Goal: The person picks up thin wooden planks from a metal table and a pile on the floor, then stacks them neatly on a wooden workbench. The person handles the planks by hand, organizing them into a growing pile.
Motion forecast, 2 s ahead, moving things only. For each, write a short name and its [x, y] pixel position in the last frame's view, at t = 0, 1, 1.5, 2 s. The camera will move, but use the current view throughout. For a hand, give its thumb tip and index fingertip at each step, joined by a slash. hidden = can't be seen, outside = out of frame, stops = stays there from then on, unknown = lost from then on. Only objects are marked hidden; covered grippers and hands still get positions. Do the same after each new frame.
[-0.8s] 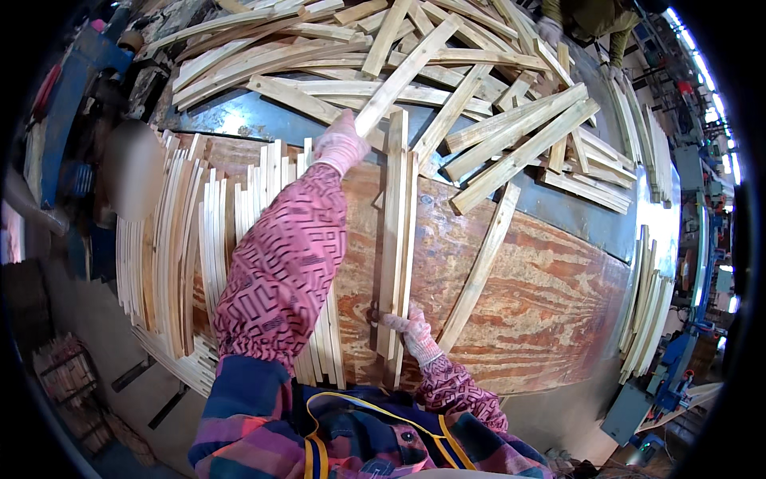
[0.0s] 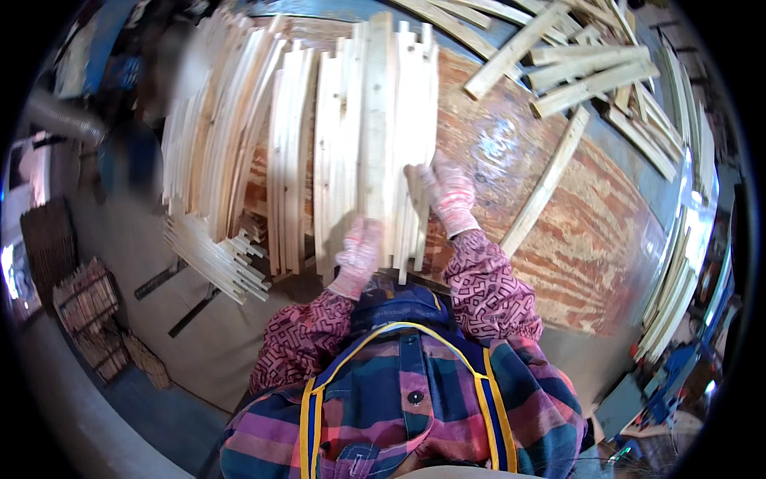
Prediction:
flat pale wooden plank: [377, 138] [217, 114] hidden hidden
light wooden plank: [516, 50] [516, 50] [505, 93] [425, 141]
left hand: [376, 233]/[370, 216] [209, 154]/[194, 136] [357, 113]/[356, 84] [442, 191]/[434, 151]
right hand: [421, 169]/[437, 159] [509, 97]/[531, 93] [486, 120]/[484, 104] [515, 211]/[535, 212]

